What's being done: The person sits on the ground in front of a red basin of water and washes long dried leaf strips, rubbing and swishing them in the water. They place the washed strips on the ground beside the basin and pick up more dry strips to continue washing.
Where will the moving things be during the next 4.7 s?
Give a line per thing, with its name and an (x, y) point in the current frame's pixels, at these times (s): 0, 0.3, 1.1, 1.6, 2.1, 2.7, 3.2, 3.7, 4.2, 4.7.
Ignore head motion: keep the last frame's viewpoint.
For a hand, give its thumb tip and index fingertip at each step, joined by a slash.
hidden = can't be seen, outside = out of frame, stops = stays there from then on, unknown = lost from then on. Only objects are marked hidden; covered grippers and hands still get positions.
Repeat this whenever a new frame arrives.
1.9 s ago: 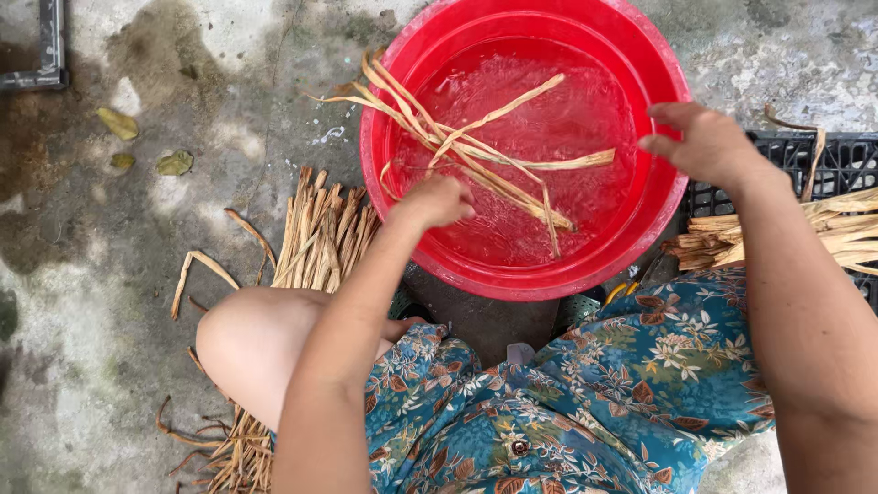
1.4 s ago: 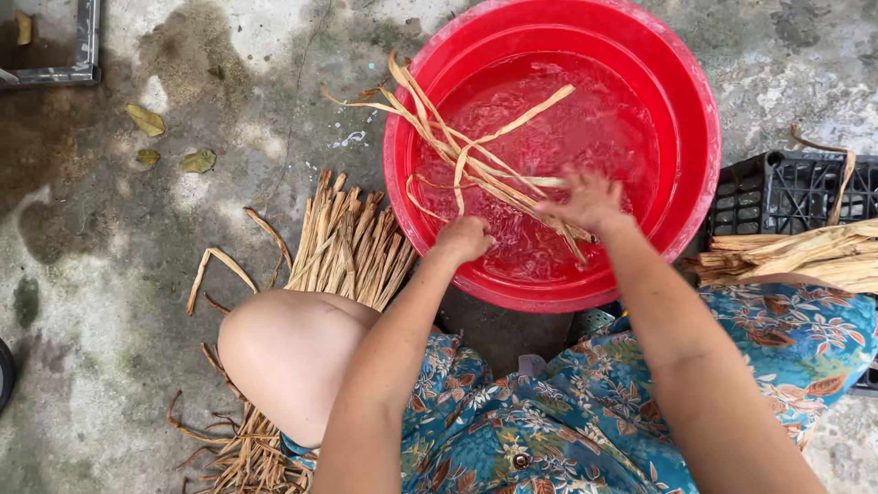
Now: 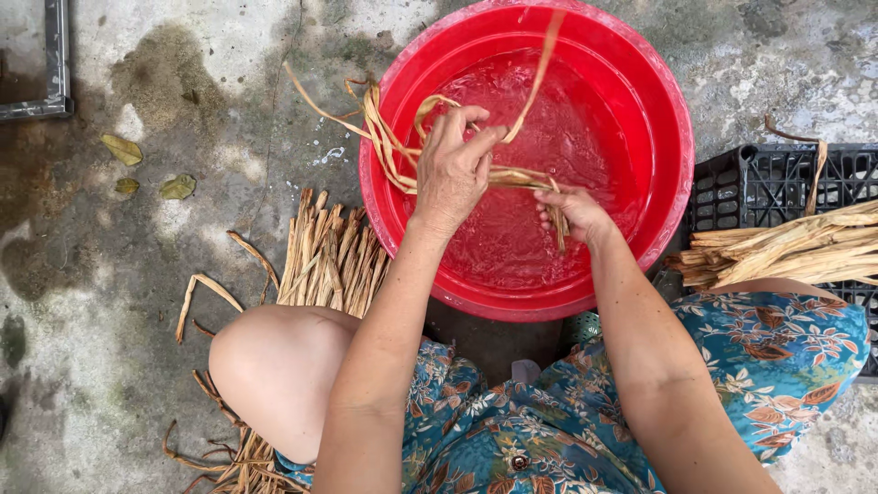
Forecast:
bunch of dried leaf strips: (497, 176) (470, 167) (460, 167) (455, 154) (479, 136) (467, 155) (469, 162) (490, 172) (489, 176) (496, 176)
left hand: (488, 153)/(498, 139) (461, 207)/(471, 175) (514, 244)/(505, 243) (498, 203)/(495, 216) (456, 196)/(445, 191) (491, 231)/(483, 220) (501, 228)/(505, 231) (493, 250)/(494, 248) (502, 242)/(505, 241) (505, 235)/(509, 249)
right hand: (537, 193)/(534, 192) (591, 177)/(587, 178) (520, 235)/(518, 235) (488, 239)/(480, 231) (515, 230)/(516, 229) (523, 230)/(519, 231) (501, 226)/(500, 224) (610, 162)/(601, 158) (504, 210)/(503, 216) (540, 188)/(540, 198)

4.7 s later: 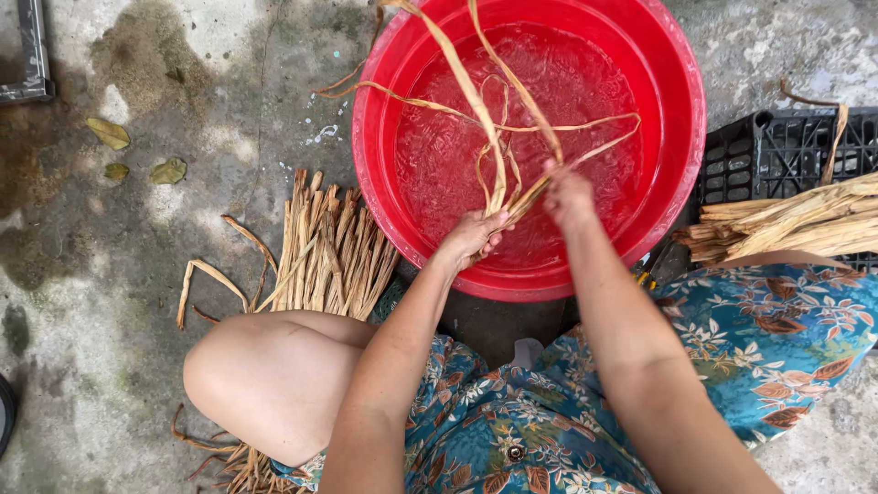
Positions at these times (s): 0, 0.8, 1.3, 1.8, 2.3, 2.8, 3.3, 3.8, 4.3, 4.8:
bunch of dried leaf strips: (497, 151) (491, 144) (512, 148) (511, 145) (498, 146) (512, 135) (518, 143) (534, 142) (549, 148) (565, 153)
left hand: (506, 213)/(510, 227) (495, 216)/(496, 213) (496, 224)/(500, 223) (482, 222)/(490, 213) (488, 236)/(489, 245) (493, 219)/(501, 226) (500, 219)/(501, 228) (500, 214)/(500, 226) (479, 210)/(481, 208) (472, 189)/(475, 198)
right hand: (542, 163)/(542, 173) (517, 178)/(517, 184) (557, 160)/(555, 165) (596, 143)/(594, 140) (507, 194)/(508, 198) (526, 178)/(516, 185) (504, 186)/(500, 194) (515, 185)/(509, 191) (530, 166)/(540, 162) (523, 171)/(531, 178)

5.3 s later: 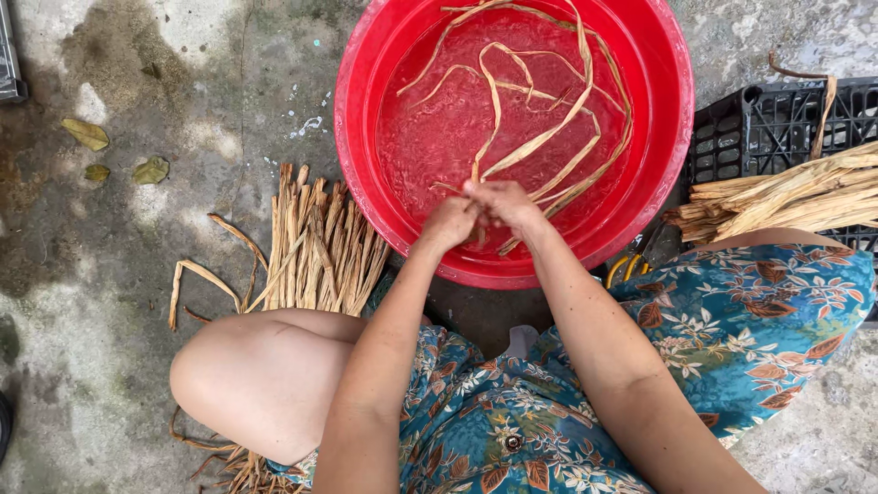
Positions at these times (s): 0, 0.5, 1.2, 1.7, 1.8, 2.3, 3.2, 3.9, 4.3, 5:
bunch of dried leaf strips: (549, 134) (557, 132) (564, 127) (562, 115) (556, 114) (559, 119) (555, 122) (553, 135) (423, 138) (482, 163)
left hand: (481, 202)/(479, 217) (481, 192)/(481, 216) (528, 250)/(519, 225) (467, 189)/(467, 187) (478, 190)/(482, 191) (497, 239)/(487, 225) (490, 217)/(489, 204) (480, 230)/(477, 236) (242, 150)/(260, 172) (370, 203)/(379, 190)
right hand: (479, 181)/(479, 194) (512, 162)/(502, 163) (537, 163)/(532, 167) (573, 153)/(571, 162) (548, 164)/(548, 175) (548, 164)/(549, 160) (490, 220)/(496, 214) (563, 128)/(553, 124) (595, 107)/(594, 112) (578, 118)/(579, 117)

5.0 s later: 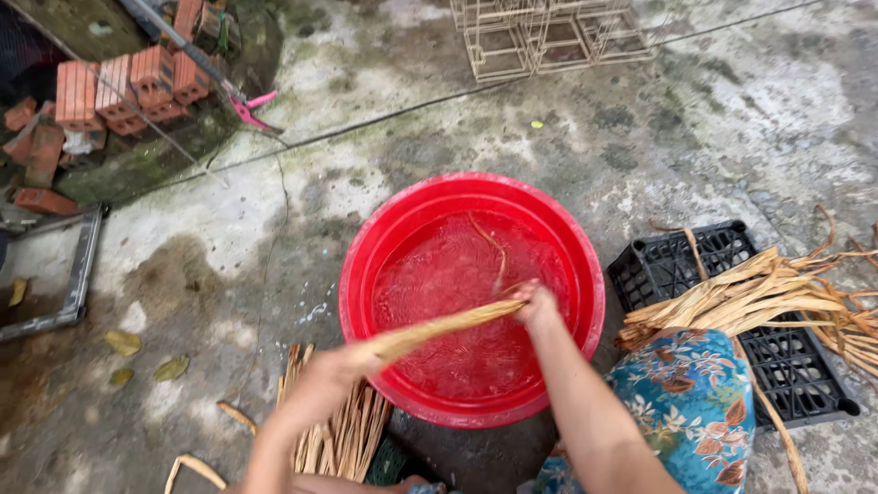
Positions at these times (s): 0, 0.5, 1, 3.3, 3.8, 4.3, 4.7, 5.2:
bunch of dried leaf strips: (460, 321) (448, 269) (466, 320) hidden hidden hidden hidden hidden
left hand: (369, 361)/(375, 350) (393, 333)/(395, 344) (395, 356)/(400, 355) (412, 304)/(416, 296) (290, 264)/(295, 258) (247, 418)/(235, 415) (315, 477)/(303, 475) (298, 469)/(287, 470)
right hand: (531, 279)/(531, 278) (457, 301)/(452, 311) (526, 268)/(518, 265) outside (706, 321)/(737, 344) unknown

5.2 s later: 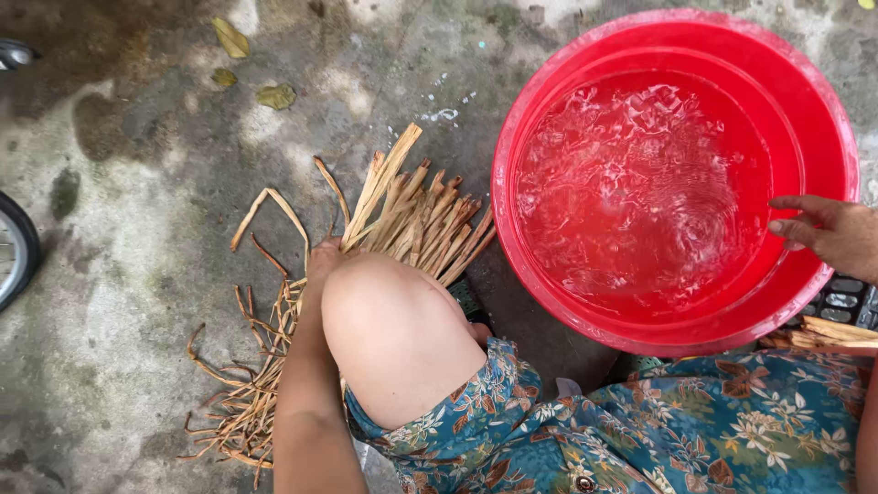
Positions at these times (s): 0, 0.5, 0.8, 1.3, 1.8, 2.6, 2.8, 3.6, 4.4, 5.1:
bunch of dried leaf strips: (359, 220) (344, 208) (339, 187) (454, 186) (596, 184) (609, 95) (594, 117) (595, 131) (600, 146) (586, 150)
left hand: (361, 252)/(350, 246) (362, 230)/(357, 206) (340, 209)/(344, 206) (459, 51)/(453, 26) (538, 192)/(558, 165) (396, 90)/outside (512, 147)/(517, 87) (592, 245)/(586, 236) (599, 223)/(602, 248) (591, 230)/(585, 228)
right hand: (774, 225)/(780, 205) (761, 218)/(765, 195) (742, 226)/(745, 201) (701, 187)/(701, 165) (614, 207)/(644, 169) (708, 223)/(736, 219) (646, 232)/(684, 205) (590, 237)/(586, 241) (588, 238)/(582, 241) (584, 243)/(579, 241)

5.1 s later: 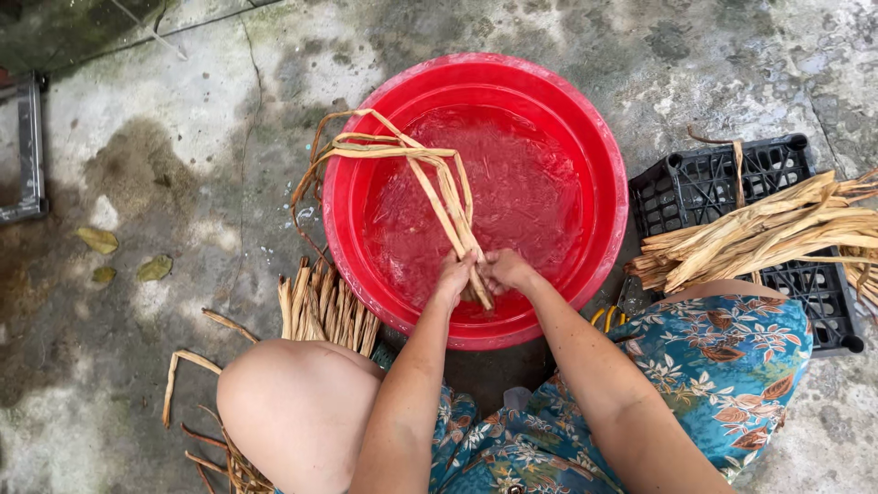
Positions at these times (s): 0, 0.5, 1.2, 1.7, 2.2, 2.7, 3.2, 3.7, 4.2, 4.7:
bunch of dried leaf strips: (439, 185) (444, 181) (458, 224) (436, 219) (474, 228) (459, 257) (459, 250) (468, 247) (480, 244) (489, 249)
left hand: (478, 246)/(478, 246) (491, 259)/(494, 253) (439, 303)/(444, 301) (389, 278)/(396, 269) (474, 279)/(467, 293) (402, 310)/(407, 316) (414, 283)/(412, 266) (449, 285)/(445, 294) (430, 295)/(431, 293) (385, 300)/(391, 298)
right hand: (479, 260)/(475, 260) (479, 249)/(474, 251) (556, 166)/(547, 183) (738, 86)/(714, 93) (473, 232)/(472, 251) (608, 112)/(600, 130) (661, 99)/(647, 111) (455, 222)/(456, 225) (540, 154)/(527, 166) (757, 84)/(736, 90)

